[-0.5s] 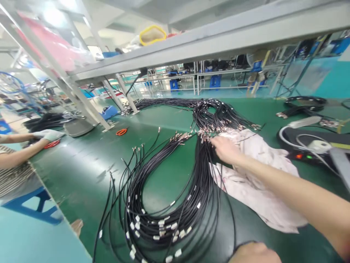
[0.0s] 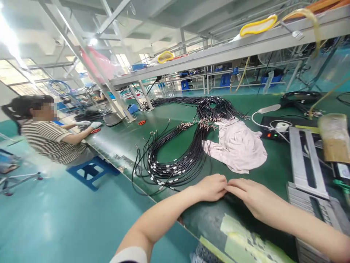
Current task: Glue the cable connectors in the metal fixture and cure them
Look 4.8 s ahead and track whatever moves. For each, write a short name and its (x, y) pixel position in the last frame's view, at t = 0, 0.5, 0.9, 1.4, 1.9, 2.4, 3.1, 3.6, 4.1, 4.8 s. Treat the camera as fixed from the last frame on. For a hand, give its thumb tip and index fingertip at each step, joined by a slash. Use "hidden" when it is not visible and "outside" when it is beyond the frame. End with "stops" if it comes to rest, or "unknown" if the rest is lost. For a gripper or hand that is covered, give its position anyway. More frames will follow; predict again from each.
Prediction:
black cable bundle with white labels: (183, 169) (183, 169) (183, 169) (183, 169) (197, 204) (221, 206) (209, 197) (232, 217) (239, 208) (253, 207)
left hand: (226, 190)/(229, 188) (179, 186)/(171, 179) (191, 186)/(186, 177) (186, 178)/(183, 179) (164, 241)/(165, 233) (213, 125)/(216, 131) (168, 132)/(168, 136) (260, 177)/(253, 181) (308, 182)/(300, 165) outside/(349, 179)
right hand: (244, 194)/(226, 190) outside outside (204, 183)/(202, 180) (202, 137)/(201, 137) (214, 158)/(207, 159) (312, 126)/(302, 126) (272, 157)/(247, 140) (291, 156)/(266, 151) outside/(304, 125)

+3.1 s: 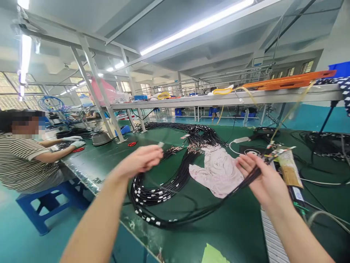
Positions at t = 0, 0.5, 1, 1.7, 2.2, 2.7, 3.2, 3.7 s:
black cable bundle with white labels: (189, 218) (206, 235) (211, 224) (222, 223) (231, 217) (236, 222) (237, 222) (233, 232)
left hand: (158, 155)/(158, 158) (223, 191)/(221, 197) (247, 191)/(247, 181) (284, 186)/(274, 190) (292, 180)/(282, 188) (294, 183)/(285, 191) (295, 184)/(286, 195) (289, 182)/(282, 191)
right hand: (253, 155)/(249, 154) (223, 173)/(214, 163) (236, 174)/(226, 171) (264, 154)/(249, 154) (266, 152)/(272, 162) (282, 172)/(284, 181) (286, 170)/(287, 178) (285, 177)/(295, 191)

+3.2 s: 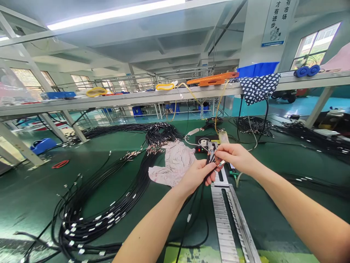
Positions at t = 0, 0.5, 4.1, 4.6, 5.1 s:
black cable bundle with white labels: (189, 208) (186, 219) hidden hidden (170, 225)
left hand: (220, 161)/(218, 171) (217, 160)/(216, 168) (144, 168)/(142, 169) (143, 164)/(143, 166) (135, 180)/(137, 188)
right hand: (213, 152)/(216, 158) (215, 157)/(223, 166) unknown

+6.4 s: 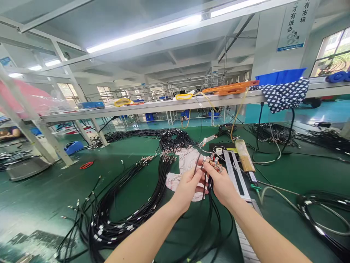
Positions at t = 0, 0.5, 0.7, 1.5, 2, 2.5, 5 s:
black cable bundle with white labels: (212, 230) (201, 232) (198, 233) (175, 242) (183, 241) (181, 239) hidden
left hand: (205, 168)/(207, 172) (195, 174)/(198, 187) (194, 183)/(196, 198) (189, 179)/(192, 185) (177, 170)/(183, 181) (181, 172)/(186, 178) (123, 185)/(125, 174)
right hand: (203, 163)/(198, 162) (195, 162)/(189, 162) (190, 163)/(186, 164) (180, 154)/(175, 150) (190, 155)/(187, 150) (180, 164)/(175, 162) unknown

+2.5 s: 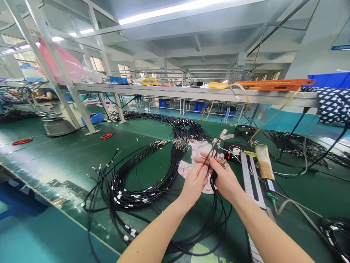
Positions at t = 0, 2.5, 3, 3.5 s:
black cable bundle with white labels: (207, 228) hidden hidden (202, 214)
left hand: (209, 165)/(210, 171) (145, 163)/(147, 153) (143, 174)/(144, 175) (147, 199)/(154, 188)

